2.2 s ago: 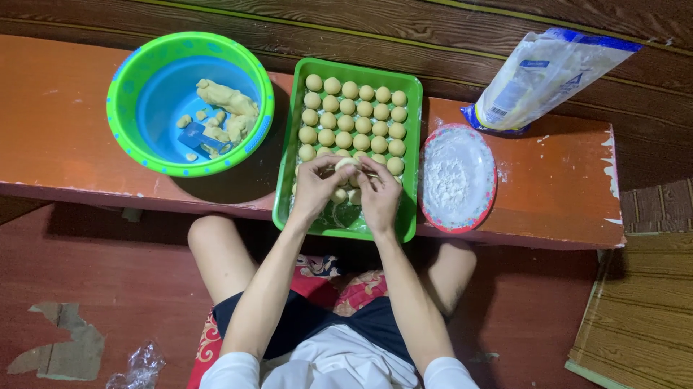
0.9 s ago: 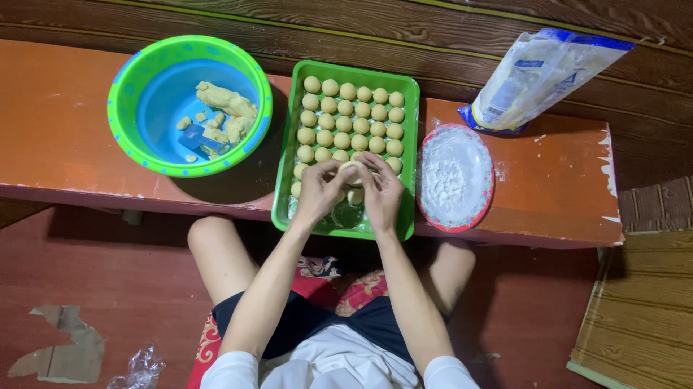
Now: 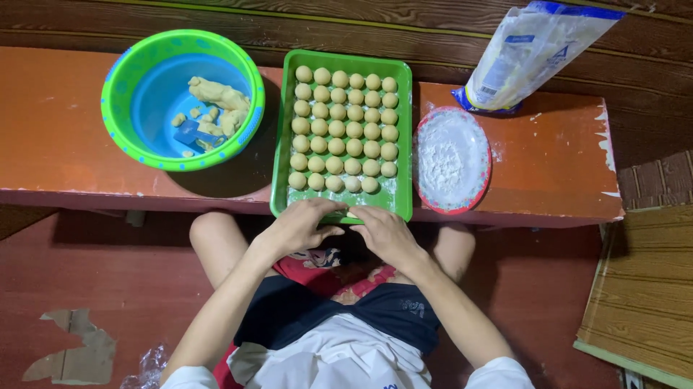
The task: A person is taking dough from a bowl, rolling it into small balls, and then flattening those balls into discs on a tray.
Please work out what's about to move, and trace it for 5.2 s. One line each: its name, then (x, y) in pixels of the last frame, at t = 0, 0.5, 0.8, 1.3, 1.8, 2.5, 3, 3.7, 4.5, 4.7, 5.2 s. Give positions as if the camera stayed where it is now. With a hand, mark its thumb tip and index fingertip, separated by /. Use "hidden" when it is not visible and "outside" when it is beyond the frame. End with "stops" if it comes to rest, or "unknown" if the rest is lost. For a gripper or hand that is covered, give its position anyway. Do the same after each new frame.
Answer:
flattened dough disc: (346, 213) (351, 217) (366, 184) (353, 171) (346, 156) (340, 160) (344, 162) stops
left hand: (339, 231)/(342, 208) (343, 232)/(345, 206) (347, 205)/(346, 183) (347, 163)/(345, 152) (342, 158)/(340, 147) (341, 161)/(340, 159) (340, 160)/(339, 158) (341, 166)/(341, 167) (341, 165)/(343, 162) (337, 164)/(343, 156) (339, 165)/(338, 164)
right hand: (354, 229)/(349, 210) (355, 223)/(349, 213) (374, 178)/(367, 171) (355, 147)/(361, 130) (342, 164)/(354, 137) (346, 162)/(350, 154) (347, 163)/(352, 150) (348, 161)/(348, 151) (343, 172)/(350, 154) (351, 166)/(352, 157) (345, 164)/(349, 148)

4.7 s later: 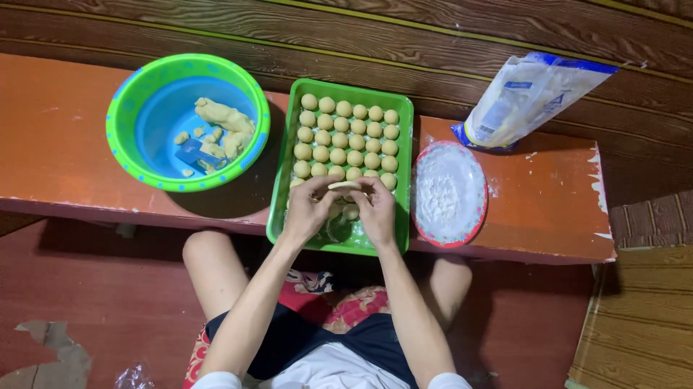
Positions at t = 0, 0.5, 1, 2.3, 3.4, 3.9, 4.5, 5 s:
left hand: (338, 190)/(344, 182) (339, 191)/(339, 190) (344, 194)/(342, 192) (340, 196)/(339, 190) (341, 194)/(337, 190) stops

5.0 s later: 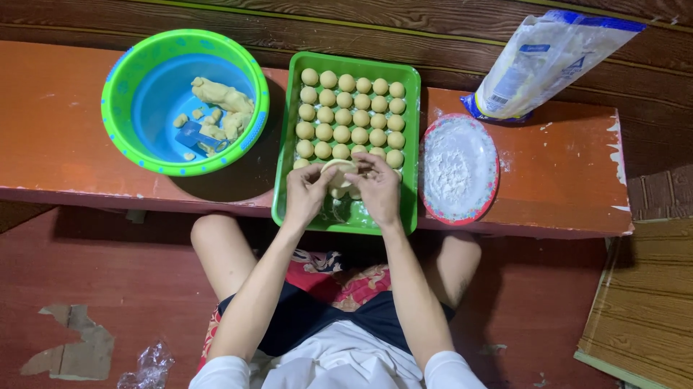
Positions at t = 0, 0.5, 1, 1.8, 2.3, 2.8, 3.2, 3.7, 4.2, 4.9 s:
left hand: (335, 170)/(338, 174) (343, 172)/(343, 165) (344, 175)/(341, 169) (348, 179)/(346, 172) (339, 172)/(341, 175) (341, 172)/(344, 172) (346, 178)/(345, 168) (340, 174)/(342, 166) stops
right hand: (345, 177)/(353, 153) (352, 166)/(356, 155) (357, 165)/(355, 157) (352, 168)/(361, 153) (339, 178)/(349, 159) (351, 168)/(352, 164) (355, 170)/(366, 147) (351, 170)/(360, 154) stops

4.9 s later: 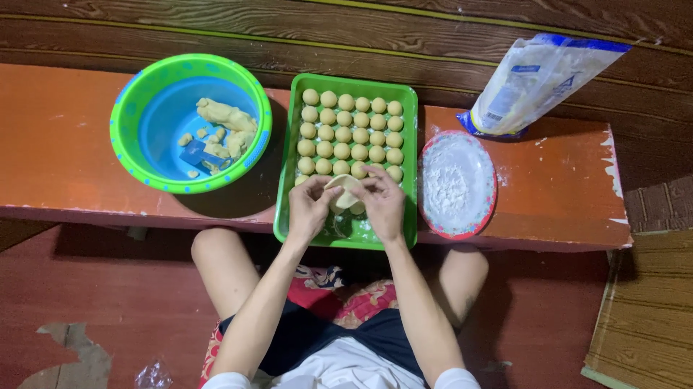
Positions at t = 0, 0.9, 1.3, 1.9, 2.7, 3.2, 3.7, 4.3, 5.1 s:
right hand: (349, 188)/(359, 167) (346, 189)/(355, 166) (356, 179)/(364, 166) (361, 179)/(371, 164) (353, 182)/(361, 167) stops

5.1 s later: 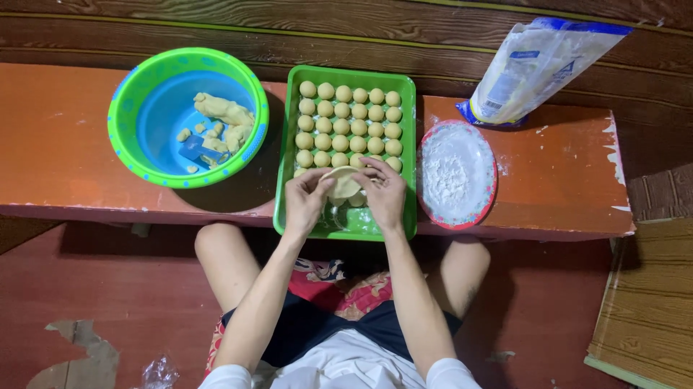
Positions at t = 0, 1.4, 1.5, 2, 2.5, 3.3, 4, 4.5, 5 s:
flattened dough disc: (342, 183) (345, 186) (344, 187) (337, 190) (343, 183) (337, 181) (337, 190) (342, 185) (467, 157)
left hand: (336, 178)/(336, 171) (338, 176)/(336, 173) (334, 177)/(335, 177) (327, 177)/(332, 176) (329, 177)/(333, 170) (332, 175)/(330, 168) (329, 172)/(332, 172) (327, 167)/(340, 182) (279, 151)/(327, 128)
right hand: (349, 177)/(359, 157) (353, 174)/(352, 168) (352, 174)/(352, 171) (337, 187)/(342, 172) (347, 182)/(356, 160) (337, 185)/(347, 160) (341, 181)/(350, 160) (340, 174)/(333, 162) (434, 168)/(442, 139)

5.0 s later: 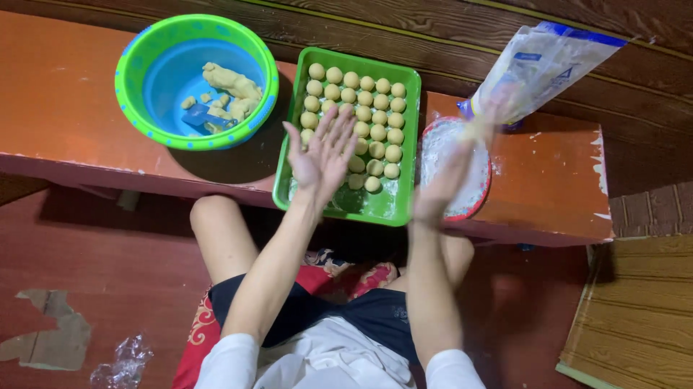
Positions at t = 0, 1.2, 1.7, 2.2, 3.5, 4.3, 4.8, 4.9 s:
flattened dough disc: (476, 130) (327, 150) (329, 149) (332, 152) (325, 149) (325, 152) (322, 149) (323, 156)
left hand: (290, 115)/(338, 101) (279, 118)/(340, 96) (281, 122)/(341, 99) (280, 126)/(345, 105) (272, 129)/(337, 102) (282, 126)/(332, 102) stops
right hand: (444, 139)/(454, 112) (314, 178)/(322, 147) (325, 180)/(319, 158) (330, 179)/(332, 166) (332, 170)/(362, 139) (330, 163)/(345, 132) (329, 159)/(343, 133) (323, 162)/(337, 133)

